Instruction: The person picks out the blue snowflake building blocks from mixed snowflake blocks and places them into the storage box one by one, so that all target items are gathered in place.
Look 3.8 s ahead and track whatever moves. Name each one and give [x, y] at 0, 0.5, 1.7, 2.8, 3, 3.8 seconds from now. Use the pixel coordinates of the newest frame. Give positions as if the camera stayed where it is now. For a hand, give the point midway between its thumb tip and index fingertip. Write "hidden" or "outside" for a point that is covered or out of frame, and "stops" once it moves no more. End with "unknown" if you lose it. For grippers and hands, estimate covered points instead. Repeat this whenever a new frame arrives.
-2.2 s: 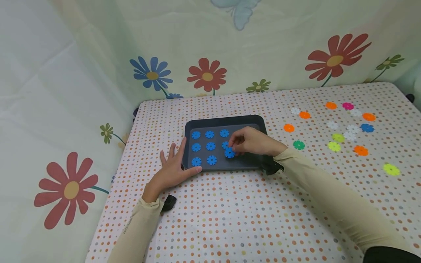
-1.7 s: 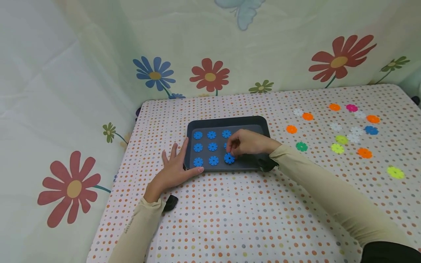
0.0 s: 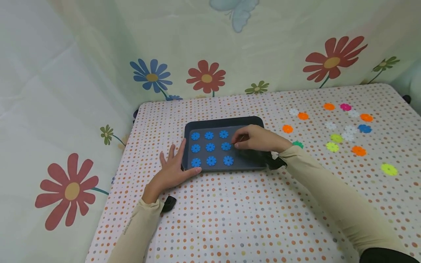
right hand: [243, 146] [258, 135] [312, 114] [363, 113] [369, 116] [384, 124]

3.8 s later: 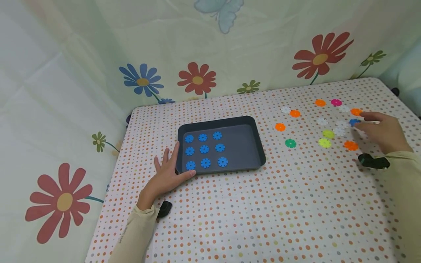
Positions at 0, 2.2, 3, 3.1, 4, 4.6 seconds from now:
blue snowflake block: [355, 123] hidden [340, 119] [337, 119] [303, 115] [279, 117]

